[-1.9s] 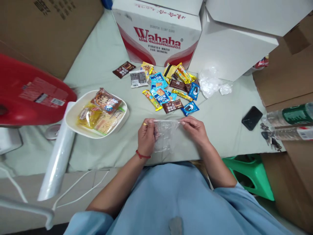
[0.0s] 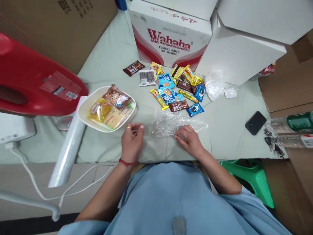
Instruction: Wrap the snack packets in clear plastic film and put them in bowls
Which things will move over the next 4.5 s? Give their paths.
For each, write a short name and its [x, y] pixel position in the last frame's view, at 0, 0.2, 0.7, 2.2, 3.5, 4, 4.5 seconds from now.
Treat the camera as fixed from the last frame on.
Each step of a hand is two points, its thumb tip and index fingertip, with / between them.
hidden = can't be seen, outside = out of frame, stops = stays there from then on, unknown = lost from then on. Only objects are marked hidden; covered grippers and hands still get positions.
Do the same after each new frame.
clear plastic film sheet: [176, 124] [173, 126] [171, 136] [180, 125] [175, 138] [180, 135] [174, 139]
left hand: [143, 126]/[142, 127] [148, 128]/[147, 134] [165, 133]/[163, 134] [162, 126]/[165, 125] [160, 144]/[165, 130] [153, 138]/[158, 132] [162, 135]/[165, 124]
right hand: [175, 136]/[174, 137] [176, 136]/[176, 138] [177, 134]/[178, 137] [200, 123]/[202, 126] [188, 131]/[183, 124] [159, 155]/[153, 147] [183, 134]/[175, 130]

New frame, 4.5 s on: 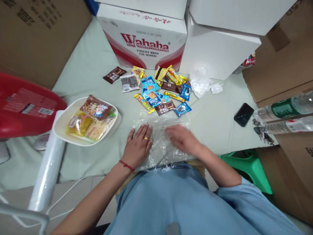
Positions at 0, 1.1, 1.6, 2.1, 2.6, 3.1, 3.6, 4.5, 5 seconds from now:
pair of dark blue snack packets: [183, 106] [184, 89] [195, 97] [193, 107] [206, 107] [208, 109] [209, 107] [174, 126] [163, 132]
right hand: [171, 137]/[163, 133] [180, 92]/[189, 89] [199, 100]/[199, 94] [189, 115]/[194, 100] [210, 105]/[209, 106] [212, 107]/[215, 104] [210, 111]/[216, 110] [176, 131]/[175, 121] [162, 137]/[163, 125]

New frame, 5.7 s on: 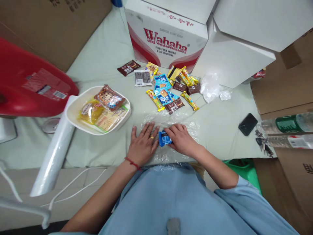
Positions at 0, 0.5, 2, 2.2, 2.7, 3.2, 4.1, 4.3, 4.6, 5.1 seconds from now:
clear plastic film sheet: [168, 145] [171, 139] [170, 130] [170, 130] [167, 130] [168, 132] [165, 137] [166, 137] [171, 137] [178, 141]
pair of dark blue snack packets: [165, 138] [172, 135] [172, 135] [172, 135] [168, 134] [171, 138] [166, 138] [166, 137] [168, 136] [169, 137]
left hand: [157, 140]/[160, 128] [138, 156]/[154, 149] [142, 129]/[142, 132] [145, 128]/[144, 130] [140, 135]/[137, 128] [161, 139]/[169, 133] [129, 129]/[136, 124] [146, 130]/[144, 129] [166, 142]/[168, 144] [169, 148]/[174, 141]
right hand: [168, 143]/[163, 130] [188, 160]/[183, 151] [194, 130]/[193, 131] [195, 126]/[192, 125] [166, 130]/[162, 126] [172, 122]/[169, 116] [170, 148]/[161, 144] [169, 148]/[161, 144] [167, 148]/[163, 149] [189, 140]/[192, 132]

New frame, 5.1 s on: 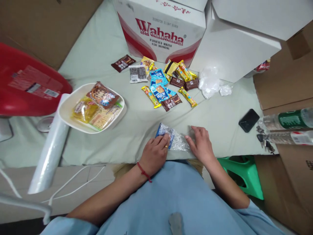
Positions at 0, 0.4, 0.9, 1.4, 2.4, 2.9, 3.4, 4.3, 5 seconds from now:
clear plastic film sheet: [174, 139] [169, 135] [155, 130] [163, 129] [87, 115] [88, 114] stops
pair of dark blue snack packets: [165, 135] [165, 133] [154, 130] [163, 129] [87, 115] [88, 114] stops
clear plastic film sheet: hidden hidden hidden hidden hidden hidden [221, 89] [180, 118] [186, 130]
left hand: [166, 146]/[172, 138] [165, 147]/[172, 141] [167, 151]/[173, 149] [153, 155]/[162, 152] [93, 112]/[82, 121] unknown
right hand: [187, 137]/[190, 129] [177, 137]/[175, 134] [146, 136]/[156, 127] [160, 128]/[160, 123] [174, 119]/[174, 122] [205, 109]/[203, 113] [229, 87]/[230, 91] [193, 119]/[192, 125] [189, 123]/[187, 126]

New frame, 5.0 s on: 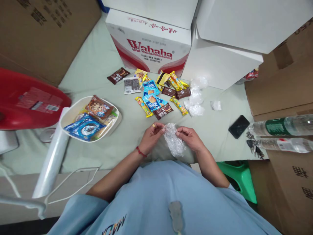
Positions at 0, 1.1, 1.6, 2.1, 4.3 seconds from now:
clear plastic film sheet: [174, 139] [166, 133] [170, 132] [165, 132] [168, 134]
left hand: [167, 130]/[163, 128] [167, 132]/[166, 135] [165, 129]/[162, 129] [153, 122]/[152, 128] [148, 134]/[146, 126]
right hand: [175, 133]/[175, 135] [167, 132]/[168, 129] [175, 130]/[176, 128] [177, 131]/[177, 128] [191, 122]/[190, 125]

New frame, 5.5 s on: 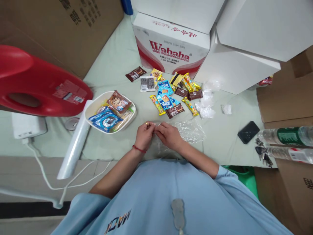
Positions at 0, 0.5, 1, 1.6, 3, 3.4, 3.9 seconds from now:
clear plastic film sheet: [182, 133] [170, 137] [168, 140] [173, 135] [176, 137] [178, 139] [169, 140]
left hand: [157, 122]/[154, 127] [145, 126]/[142, 130] [150, 139]/[149, 141] [156, 131]/[152, 126] [159, 123]/[159, 124] [166, 122]/[166, 124] [144, 120]/[143, 124]
right hand: [156, 131]/[154, 132] [183, 148]/[183, 151] [171, 131]/[173, 134] [167, 134]/[166, 135] [189, 129]/[191, 130] [189, 130]/[190, 131] [192, 134]/[194, 136]

